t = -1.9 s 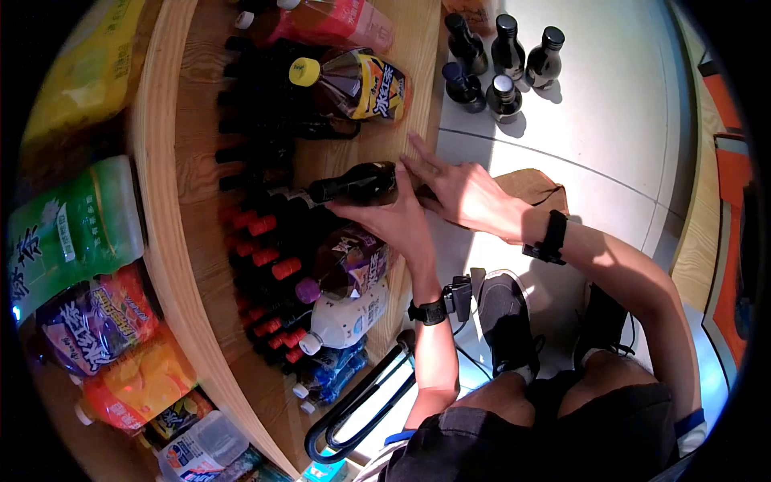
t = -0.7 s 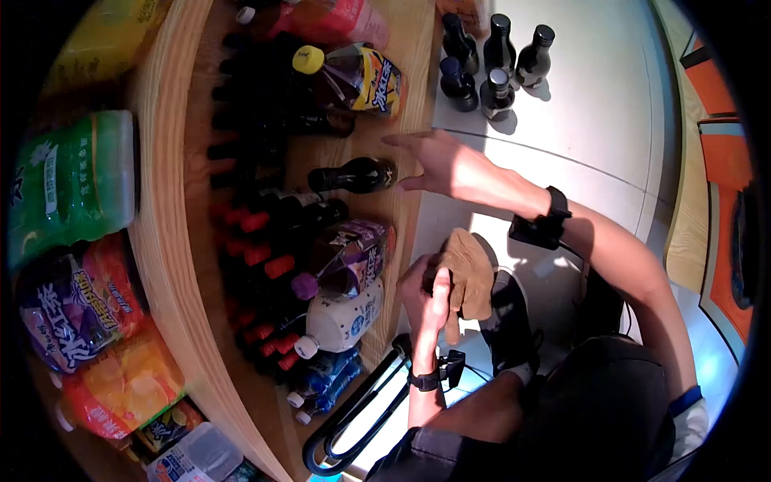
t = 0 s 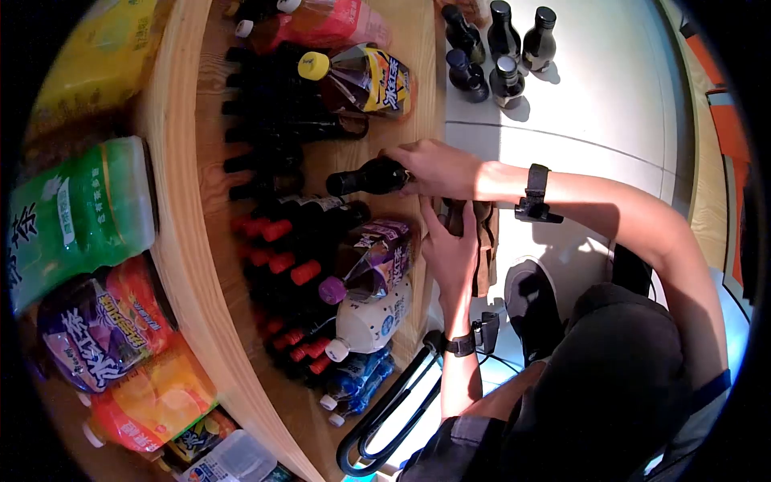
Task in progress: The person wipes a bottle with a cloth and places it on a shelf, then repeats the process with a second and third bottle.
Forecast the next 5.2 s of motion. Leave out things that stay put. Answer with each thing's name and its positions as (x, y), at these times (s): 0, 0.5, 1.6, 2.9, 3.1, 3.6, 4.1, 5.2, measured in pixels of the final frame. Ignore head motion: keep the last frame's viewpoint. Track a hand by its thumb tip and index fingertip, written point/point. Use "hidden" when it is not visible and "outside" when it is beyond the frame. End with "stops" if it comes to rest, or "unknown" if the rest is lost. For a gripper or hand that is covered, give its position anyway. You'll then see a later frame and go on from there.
small dark glass bottle with black cap: (372, 177) (358, 179) (319, 182) (281, 183) stops
brown cloth: (477, 239) (474, 237) (471, 232) (478, 228) (479, 229) (481, 236) (484, 243) (487, 254)
left hand: (469, 202)/(431, 194) (458, 198)/(424, 194) (460, 202)/(425, 192) (466, 195)/(440, 196) (466, 195)/(439, 195) (469, 197)/(445, 202) (465, 213)/(456, 217) (464, 217)/(451, 214)
right hand: (409, 189)/(388, 151) (395, 187)/(381, 153) (360, 189)/(335, 157) (332, 182)/(319, 166) (320, 182)/(307, 167) (318, 184)/(308, 176) (306, 180)/(298, 173) (308, 180)/(304, 173)

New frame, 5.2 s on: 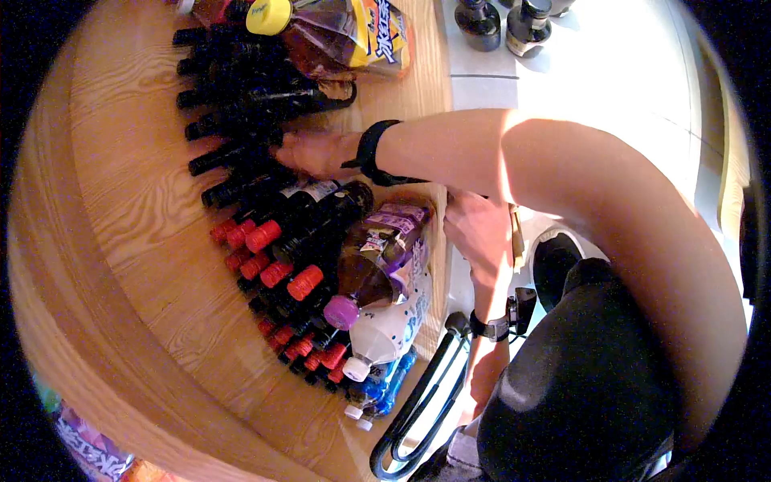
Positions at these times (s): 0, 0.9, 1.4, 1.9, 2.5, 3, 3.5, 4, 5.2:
brown cloth: (514, 231) (511, 209) (518, 214) (507, 189) (641, 133) (689, 117) (703, 113) (697, 101) (691, 106)
small dark glass bottle with pale label: (560, 6) (560, 6) (560, 6) (560, 6) (560, 6) (560, 6) (560, 6) (560, 6) outside
left hand: (483, 189)/(468, 187) (488, 167)/(438, 160) (494, 174)/(432, 167) (484, 161)/(421, 157) (635, 123)/(609, 101) (687, 128)/(668, 88) (637, 50)/(616, 30) (621, 3)/outside outside
right hand: (291, 165)/(285, 158) (372, 156)/(369, 150) (476, 171)/(466, 158) (573, 190)/(566, 163) (655, 196)/(654, 146) (686, 139)/(670, 96) (708, 95)/(691, 82) (700, 89)/(686, 81) (696, 97)/(680, 88)

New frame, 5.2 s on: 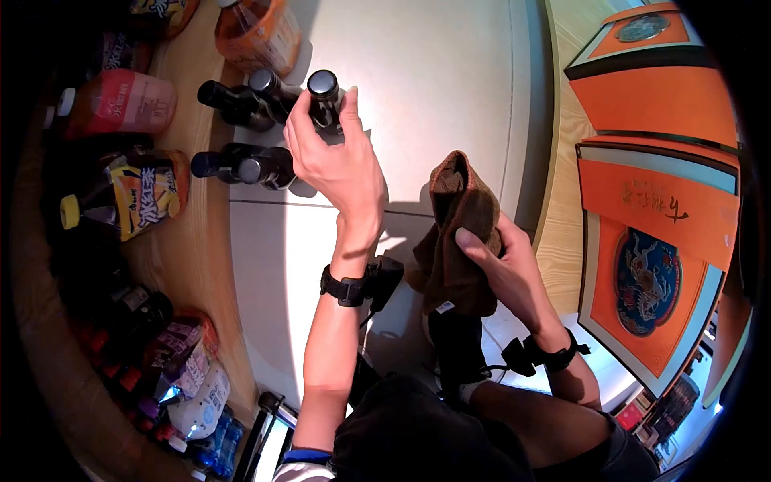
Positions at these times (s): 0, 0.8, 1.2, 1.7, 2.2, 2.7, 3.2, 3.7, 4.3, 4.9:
brown cloth: (458, 234) (459, 230) (470, 221) (465, 259) (410, 275) (441, 275) (394, 308) (406, 311) (426, 262) (380, 312)
small dark glass bottle with pale label: (326, 108) (342, 120) (373, 185) (387, 264) (399, 278) (411, 292) hidden hidden (361, 318) (331, 358)
left hand: (352, 95)/(316, 91) (362, 109)/(332, 101) (386, 171)/(358, 151) (394, 258)/(377, 228) (407, 292)/(405, 268) (398, 281)/(389, 257) (375, 297)/(375, 283) (377, 304)/(372, 277) (389, 322)/(366, 301) (371, 401)/(331, 344)
right hand: (459, 230)/(457, 208) (461, 227)/(460, 208) (494, 198)/(470, 188) (488, 251)/(467, 219) (411, 329)/(414, 271) (428, 295)/(423, 247) (412, 350)/(400, 279) (401, 327)/(397, 285) (449, 214)/(414, 228) (363, 260)/(331, 267)

